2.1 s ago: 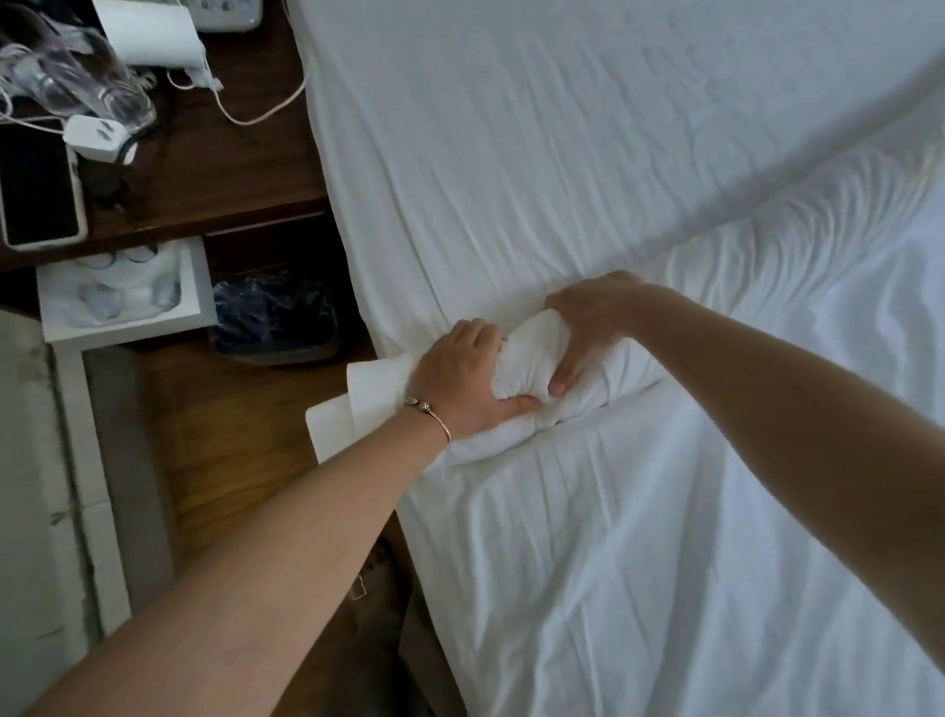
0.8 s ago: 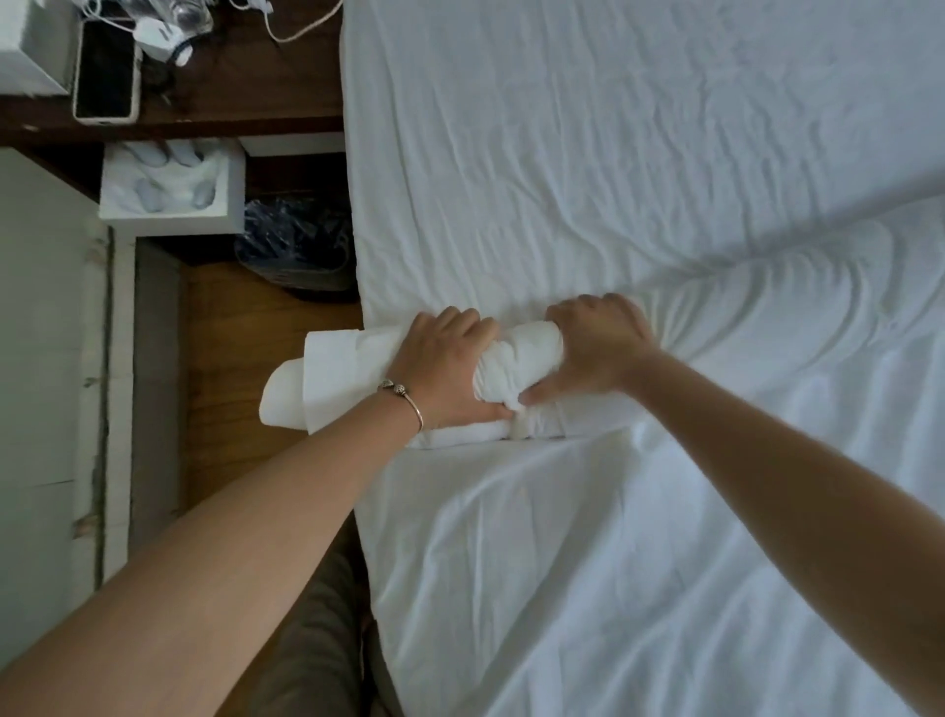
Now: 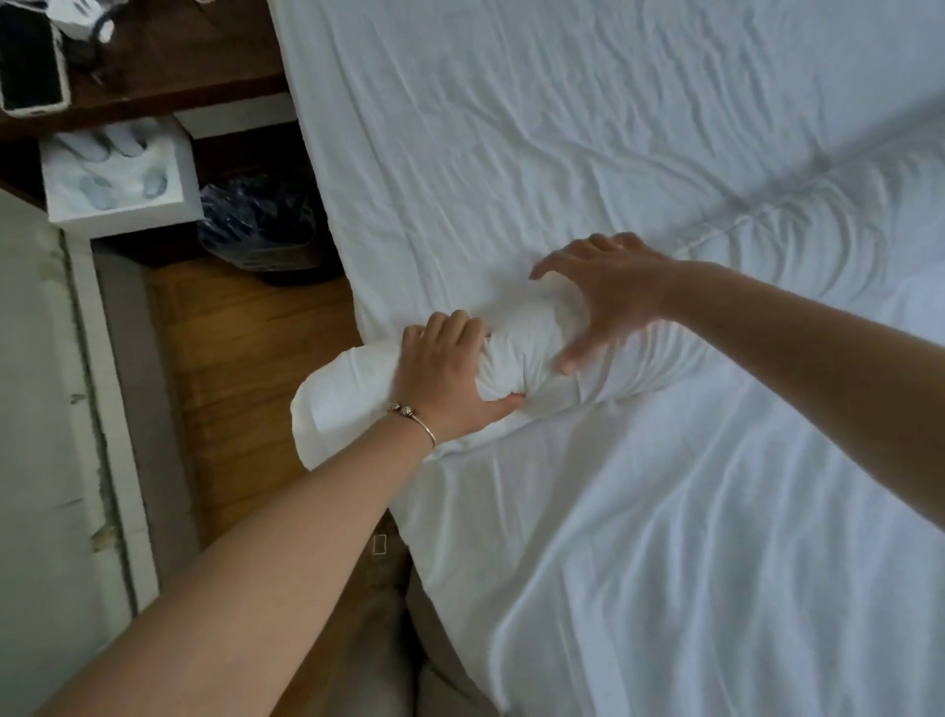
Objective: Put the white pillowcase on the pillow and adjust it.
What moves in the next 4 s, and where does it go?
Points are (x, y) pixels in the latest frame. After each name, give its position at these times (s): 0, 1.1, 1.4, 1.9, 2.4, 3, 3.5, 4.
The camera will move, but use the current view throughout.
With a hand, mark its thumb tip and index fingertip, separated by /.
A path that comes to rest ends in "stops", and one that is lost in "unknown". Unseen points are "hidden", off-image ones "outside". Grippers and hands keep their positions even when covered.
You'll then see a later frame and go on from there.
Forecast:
rolled white duvet with cover: (635, 333) (720, 426) (698, 433) (731, 498) (762, 582) (820, 632) (822, 705) outside
left hand: (526, 399)/(479, 347) (576, 497)/(509, 436) (599, 527)/(522, 471) (594, 575)/(555, 455) (623, 637)/(574, 584) (658, 710)/(586, 528) outside/(611, 680) outside/(618, 633)
right hand: (554, 374)/(538, 285) (587, 507)/(601, 412) (578, 501)/(588, 401) (583, 538)/(653, 516) (643, 642)/(623, 483) (638, 701)/(666, 561) outside/(642, 573) outside/(722, 685)

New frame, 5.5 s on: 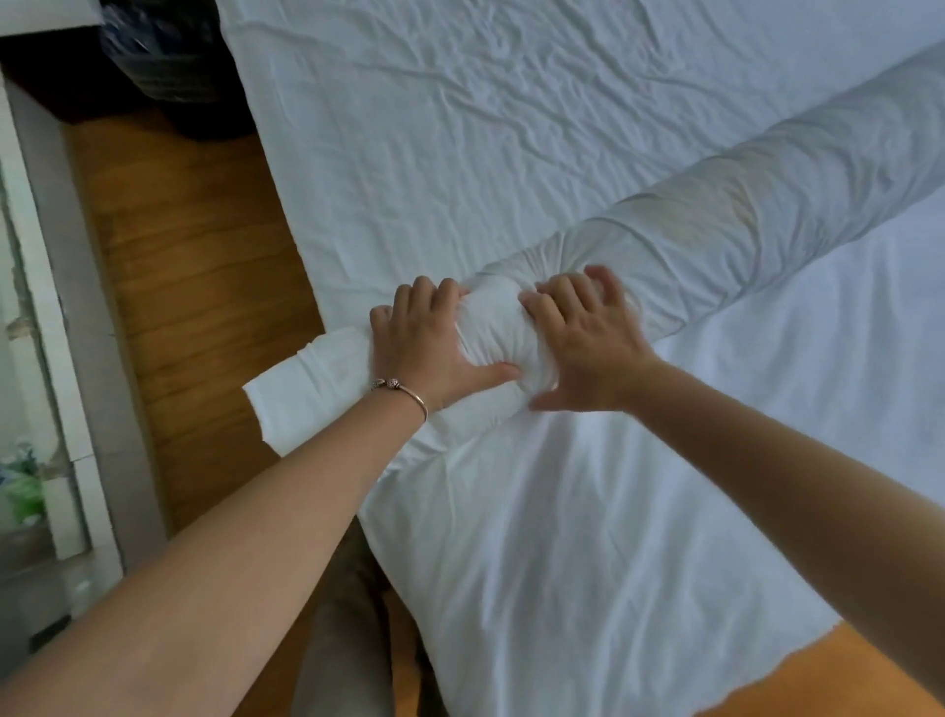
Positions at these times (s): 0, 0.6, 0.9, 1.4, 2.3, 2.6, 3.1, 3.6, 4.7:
rolled white duvet with cover: (650, 266) (680, 312) (688, 355) (736, 374) (863, 487) (829, 496) (829, 531) (892, 500) (875, 627)
left hand: (520, 372)/(455, 305) (543, 380)/(488, 315) (564, 450)/(513, 346) (592, 518)/(532, 440) (640, 607)/(580, 497) (661, 672)/(620, 531) (679, 699)/(723, 578) (707, 647)/(793, 644) outside
right hand: (527, 400)/(533, 300) (531, 433)/(545, 323) (544, 442)/(586, 384) (600, 504)/(538, 365) (677, 631)/(652, 475) (672, 653)/(660, 519) (685, 660)/(712, 577) (739, 702)/(770, 653) outside

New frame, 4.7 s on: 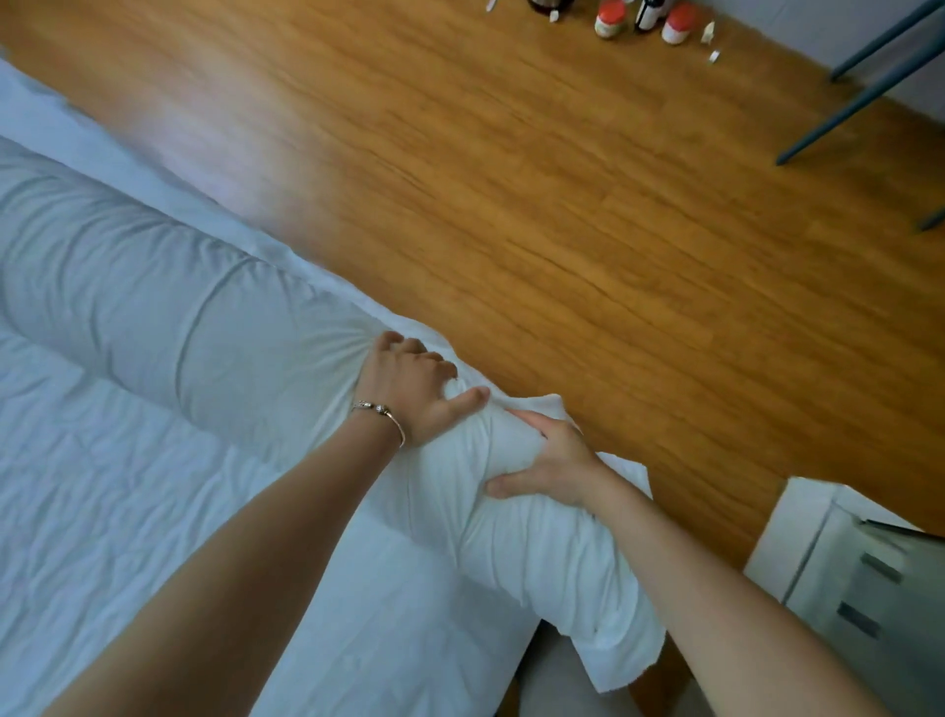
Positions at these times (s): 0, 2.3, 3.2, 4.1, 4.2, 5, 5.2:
rolled white duvet with cover: (295, 370) (344, 392) (355, 395) (370, 384) (365, 373) (325, 380) (306, 369)
left hand: (488, 384)/(452, 385) (525, 346)/(525, 296) (519, 353)/(502, 360) (519, 343)/(507, 346) (519, 340)/(509, 343) (505, 327)/(498, 345) (485, 318)/(476, 339)
right hand: (480, 496)/(500, 412) (509, 416)/(518, 422) (552, 386)/(562, 389) (547, 346)/(546, 347) (559, 341)/(553, 342) (458, 423)/(513, 397) (461, 422)/(510, 401)

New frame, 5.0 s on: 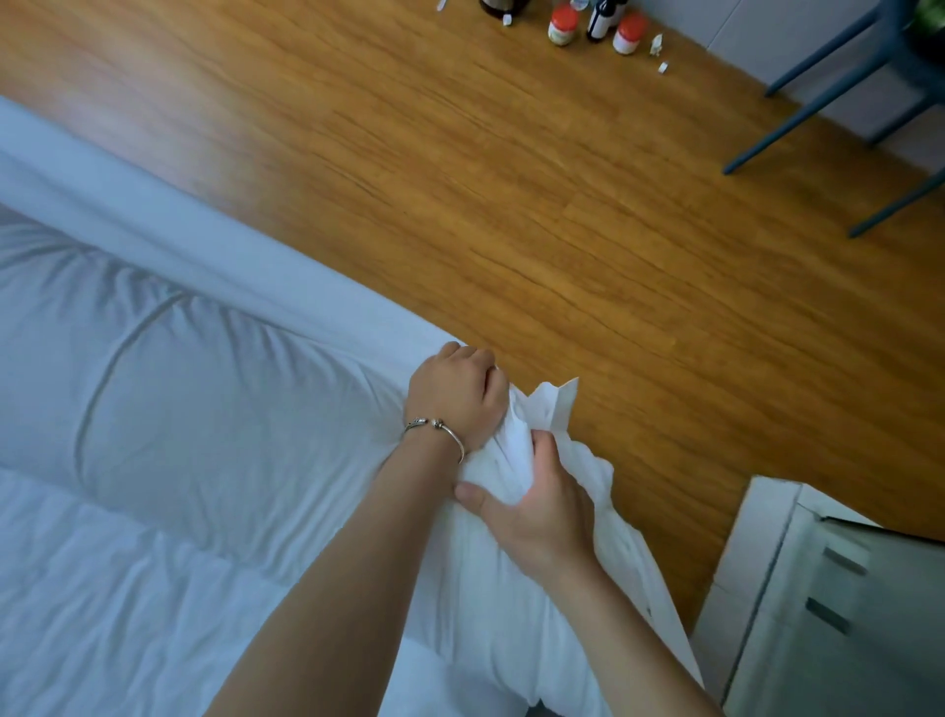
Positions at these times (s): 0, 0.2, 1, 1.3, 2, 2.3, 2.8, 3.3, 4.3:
rolled white duvet with cover: (281, 444) (257, 433) (182, 488) (197, 486) (137, 524) (224, 507) (316, 551) (346, 543) (350, 520)
left hand: (491, 366)/(483, 384) (472, 361)/(462, 385) (501, 558)/(448, 460) (489, 550)/(434, 453) (404, 601)/(376, 639) (547, 547)/(495, 477) (613, 598)/(562, 526) (597, 605)/(567, 549) (596, 615)/(561, 556)
right hand: (447, 486)/(506, 447) (449, 481)/(502, 451) (592, 566)/(643, 607) (582, 687)/(580, 607) (532, 674)/(480, 610) (514, 674)/(473, 638) outside/(615, 688) (645, 588)/(641, 562) (574, 647)/(573, 647)

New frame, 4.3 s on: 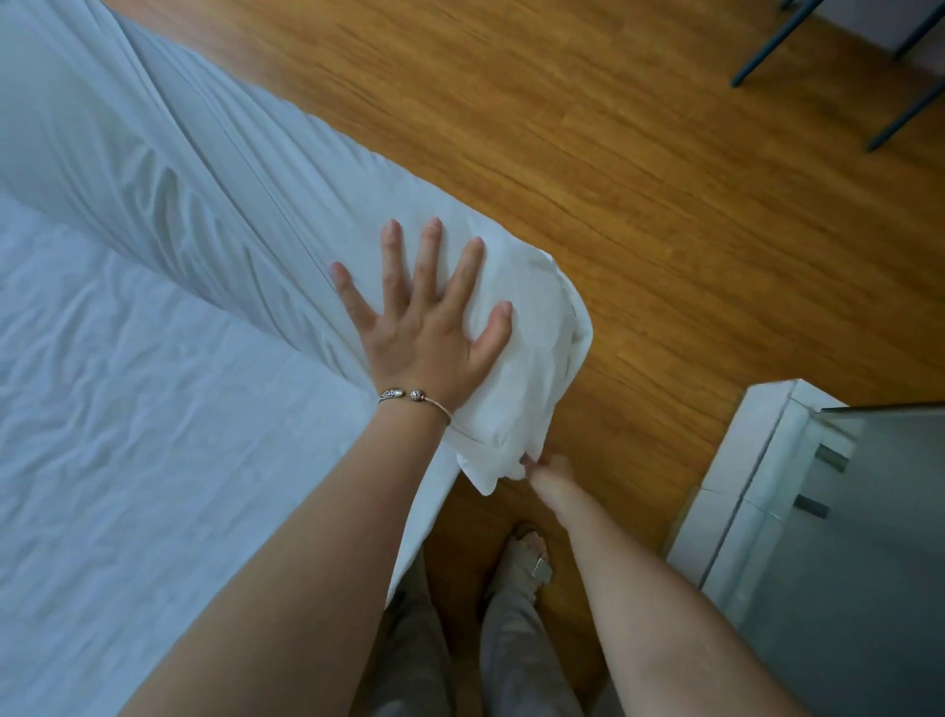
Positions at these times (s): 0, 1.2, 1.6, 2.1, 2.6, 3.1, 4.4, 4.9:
rolled white duvet with cover: (273, 222) outside outside outside outside outside (30, 208) (72, 241)
left hand: (501, 298)/(469, 239) (173, 190)/(201, 124) (161, 164)/(157, 115) (5, 227)/outside (23, 276)/(11, 259) (163, 313)/(198, 301) (241, 348)/(238, 305) (411, 229)/(407, 249)
right hand: (518, 444)/(523, 458) (262, 222)/(276, 179) (235, 204)/(234, 122) (197, 219)/(202, 135) (199, 224)/(213, 137) (197, 230)/(228, 143) (345, 425)/(397, 293) (326, 438)/(390, 341)

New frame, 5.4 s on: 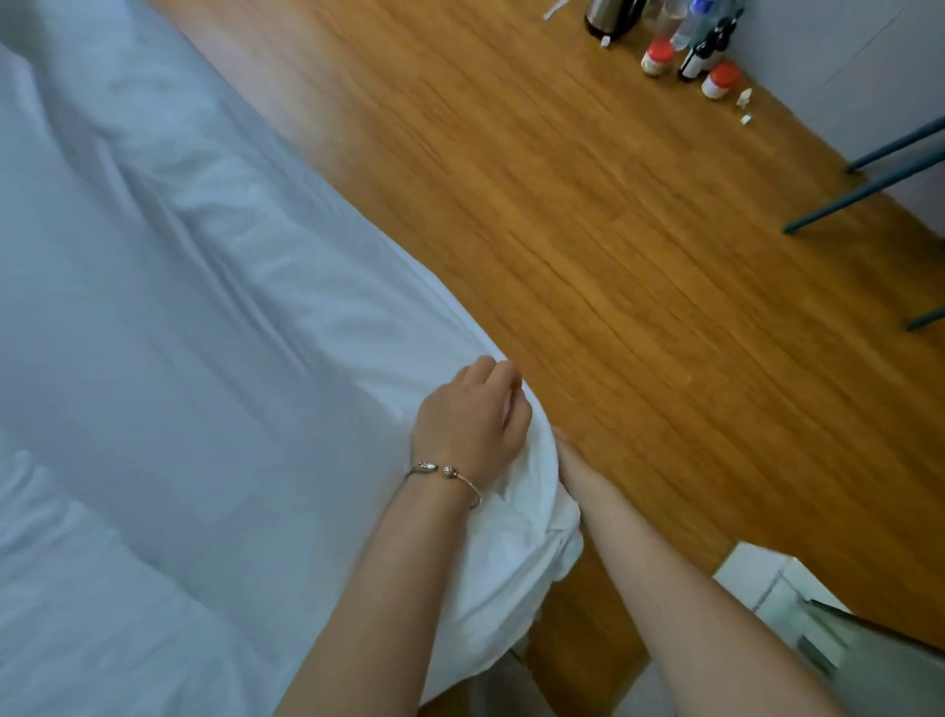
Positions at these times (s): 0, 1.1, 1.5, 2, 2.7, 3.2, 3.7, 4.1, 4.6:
rolled white duvet with cover: (222, 384) (262, 411) (244, 437) (144, 406) stops
left hand: (513, 391)/(508, 390) (481, 405)/(481, 352) (485, 408)/(476, 376) (481, 399)/(483, 370) (264, 143)/(272, 145) outside outside outside outside
right hand: (527, 423)/(516, 434) (519, 418)/(524, 434) (542, 465)/(538, 469) (534, 382)/(522, 377) (343, 108)/(340, 119) outside outside outside outside

